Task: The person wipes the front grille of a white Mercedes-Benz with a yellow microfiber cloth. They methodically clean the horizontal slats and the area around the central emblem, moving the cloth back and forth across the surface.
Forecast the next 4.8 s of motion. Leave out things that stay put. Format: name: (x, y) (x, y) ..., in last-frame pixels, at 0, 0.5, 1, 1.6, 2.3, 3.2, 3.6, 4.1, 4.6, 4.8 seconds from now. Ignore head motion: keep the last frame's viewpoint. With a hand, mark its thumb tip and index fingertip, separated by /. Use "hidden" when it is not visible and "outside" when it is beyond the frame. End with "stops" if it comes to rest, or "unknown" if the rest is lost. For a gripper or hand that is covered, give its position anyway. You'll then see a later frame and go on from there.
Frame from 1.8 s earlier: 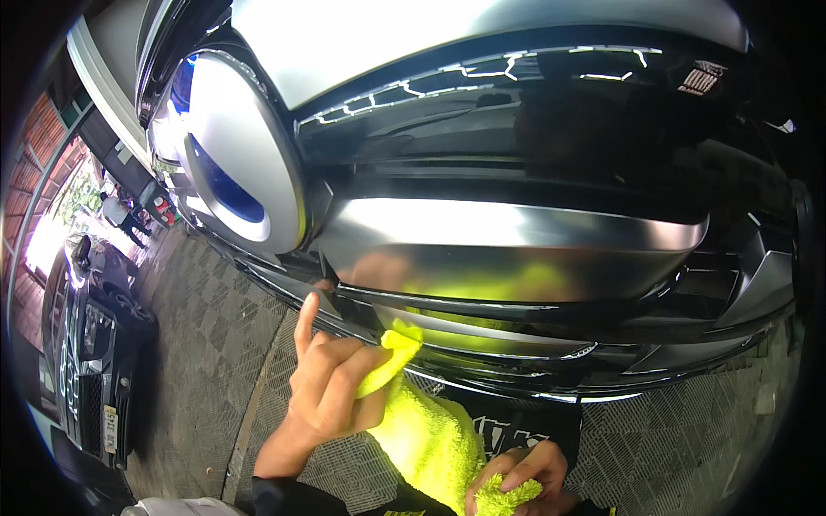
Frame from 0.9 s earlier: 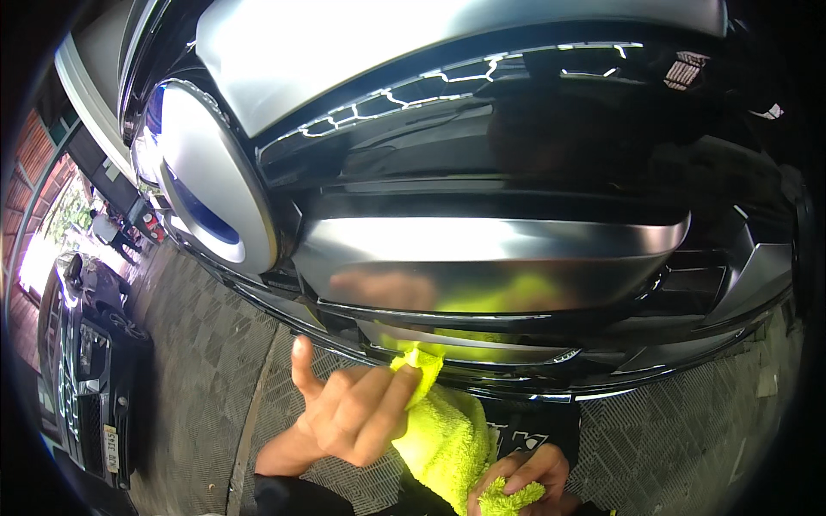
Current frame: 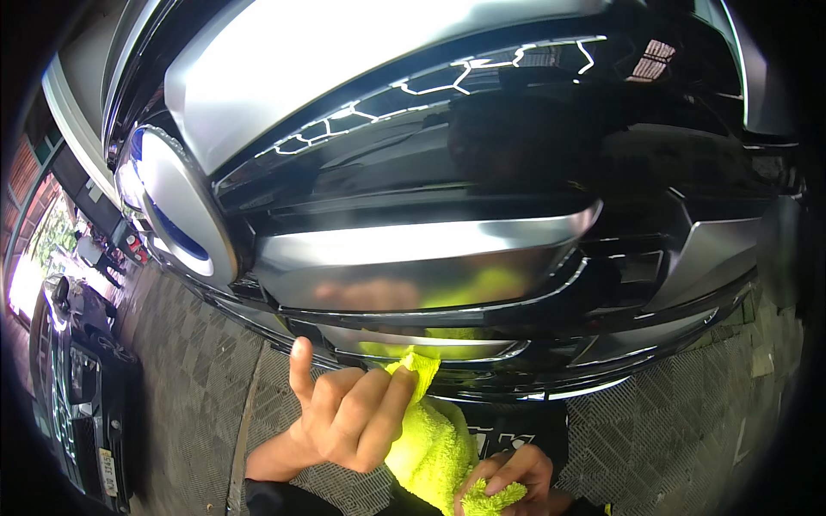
yellow microfiber cloth: (432, 448) (463, 449) (488, 455) (503, 460) (448, 463) (420, 467) (446, 461) (448, 457) (413, 461) (384, 461)
left hand: (388, 384)/(399, 364) (422, 389)/(441, 360) (449, 396)/(460, 372) (477, 382)/(487, 358) (381, 387)/(395, 367) (358, 389)/(369, 365) (356, 451)/(340, 434) (389, 451)/(379, 437) (364, 460)/(351, 451) (343, 467)/(334, 453)
right hand: outside/(488, 480) outside/(504, 481) outside/(516, 489) outside/(538, 494) outside/(523, 500) (523, 484)/(525, 454) (534, 429)/(559, 410) (555, 370)/(564, 359) (515, 381)/(524, 382) (466, 379)/(477, 382)

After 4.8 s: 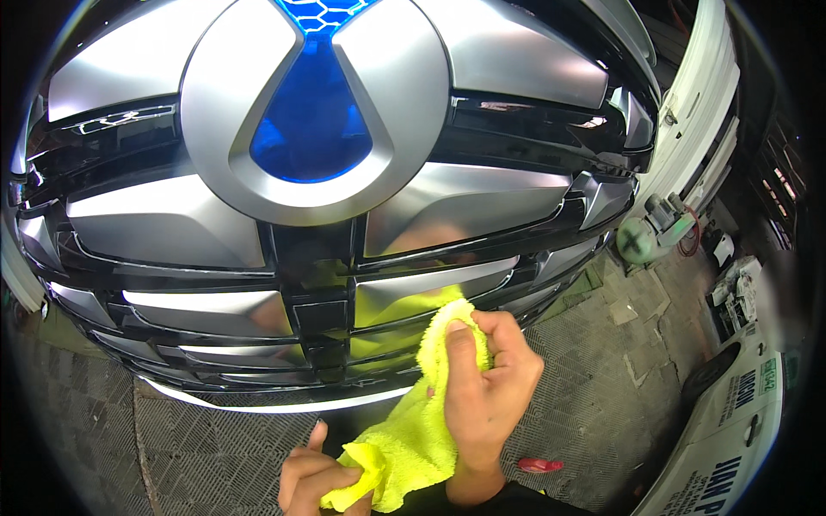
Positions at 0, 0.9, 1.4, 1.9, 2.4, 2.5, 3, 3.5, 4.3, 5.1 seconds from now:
yellow microfiber cloth: (416, 439) (400, 443) (405, 440) (348, 445) (344, 439) (343, 442) (349, 433) (349, 434) (369, 462) (392, 420)
left hand: (365, 479)/(352, 467) (356, 470)/(348, 455) (358, 477)/(346, 464) (340, 485)/(322, 473) (344, 484)/(328, 473) (343, 484)/(327, 473) (341, 478)/(327, 468) (350, 484)/(331, 467) (340, 483)/(329, 466) (353, 472)/(341, 457)
right hand: (453, 327)/(459, 330) (439, 331)/(448, 335) (439, 331)/(448, 321) (372, 344)/(374, 324) (371, 341)/(375, 328) (367, 350)/(368, 337) (377, 321)/(376, 305) (391, 320)/(382, 302) (364, 319)/(379, 344) (404, 318)/(402, 288)

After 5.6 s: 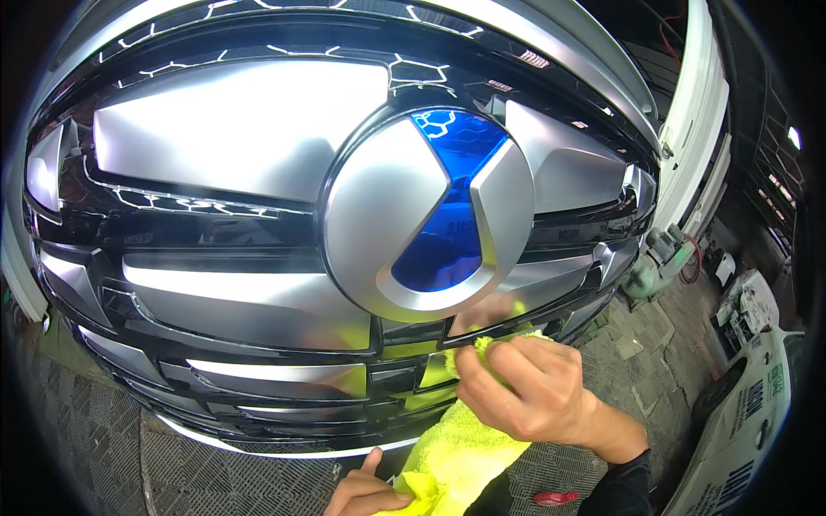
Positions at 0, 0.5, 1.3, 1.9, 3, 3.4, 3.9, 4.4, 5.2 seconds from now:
yellow microfiber cloth: (465, 449) (464, 449) (497, 443) (478, 463) (532, 448) (503, 451) (415, 506) (443, 514) (437, 480)
left hand: (414, 504)/(407, 495) (419, 503)/(413, 493) (452, 498)/(450, 487) (453, 501)/(443, 491) (470, 482)/(441, 472) (456, 496)/(438, 487) outside outside (381, 422)/(383, 402)
right hand: (470, 375)/(462, 354) (472, 369)/(464, 363) (501, 364)/(505, 343) (466, 376)/(468, 354) (543, 361)/(550, 345) (530, 350)/(537, 347) (419, 397)/(431, 396) (453, 434)/(451, 420) (461, 464)/(458, 449)

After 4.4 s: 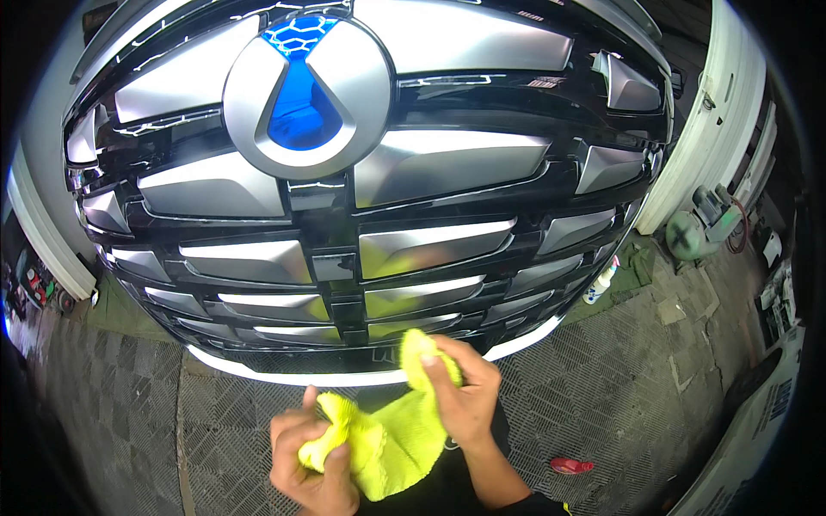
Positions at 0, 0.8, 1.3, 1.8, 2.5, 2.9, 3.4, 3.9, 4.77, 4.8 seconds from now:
yellow microfiber cloth: (394, 436) (401, 399) (399, 399) (392, 390) (380, 377) (394, 378) (389, 374) (381, 372) (424, 374) (423, 374)
left hand: (342, 440)/(323, 424) (353, 328)/(348, 303) (349, 333)/(346, 307) (348, 329)/(342, 303) (338, 314)/(348, 297) (346, 311)/(363, 301) (345, 313)/(364, 299) (335, 312)/(345, 302) (388, 314)/(393, 296) (384, 313)/(386, 293)
right hand: (425, 352)/(427, 337) (432, 388)/(433, 372) (432, 392)/(435, 373) (428, 396)/(430, 376) (426, 409)/(429, 383) (421, 415)/(422, 389) (424, 419)/(425, 392) (419, 427)/(421, 401) (447, 434)/(447, 408) (449, 433)/(449, 406)

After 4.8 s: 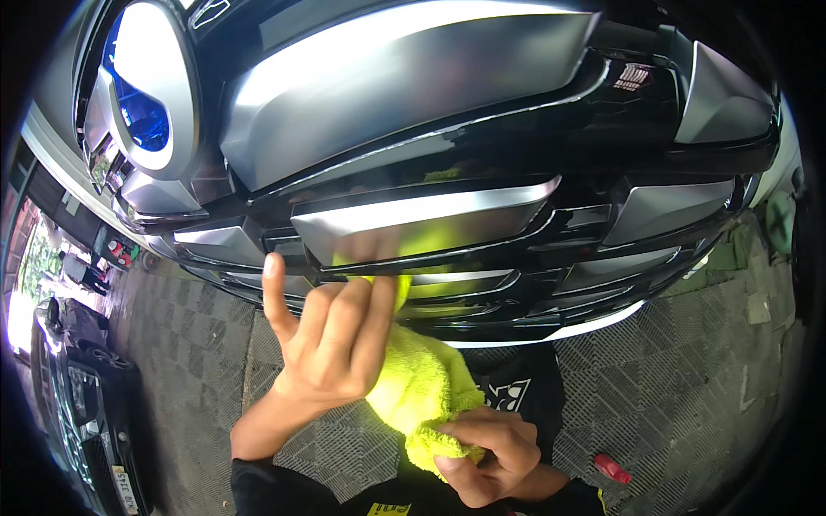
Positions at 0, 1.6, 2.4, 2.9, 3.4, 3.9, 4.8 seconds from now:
yellow microfiber cloth: (419, 381) (492, 400) (455, 424) (462, 413) (513, 387) (537, 380) (545, 373)
left hand: (389, 294)/(385, 272) (427, 344)/(416, 331) (418, 385)/(418, 378) (418, 374)/(411, 367) (463, 323)/(455, 312) (455, 311)/(462, 286) (467, 306)/(473, 284)
right hand: (436, 454)/(447, 423) (507, 460)/(521, 425) (472, 419)/(457, 384) (486, 413)/(471, 363) (540, 426)/(539, 375) (572, 438)/(571, 387) (590, 436)/(581, 397)

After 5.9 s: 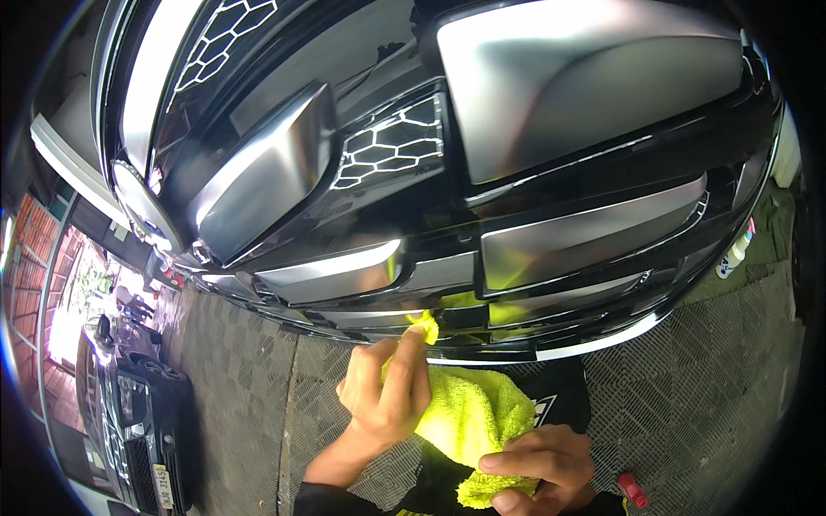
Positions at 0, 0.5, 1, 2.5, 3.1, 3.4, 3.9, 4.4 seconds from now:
yellow microfiber cloth: (467, 412) (450, 413) (439, 409) (399, 403) (385, 403) (391, 402) (385, 402) (370, 400)
left hand: (410, 346)/(414, 325) (395, 353)/(398, 335) (416, 346)/(417, 330) (397, 349)/(399, 330) (380, 347)/(382, 331) (393, 345)/(391, 330) (376, 345)/(374, 336) (373, 348)/(374, 336)
right hand: (500, 492)/(488, 456) (479, 499)/(466, 461) (464, 497)/(451, 469) (415, 488)/(381, 478) (405, 485)/(374, 465) (413, 482)/(375, 471) (413, 485)/(378, 470) (394, 479)/(350, 472)

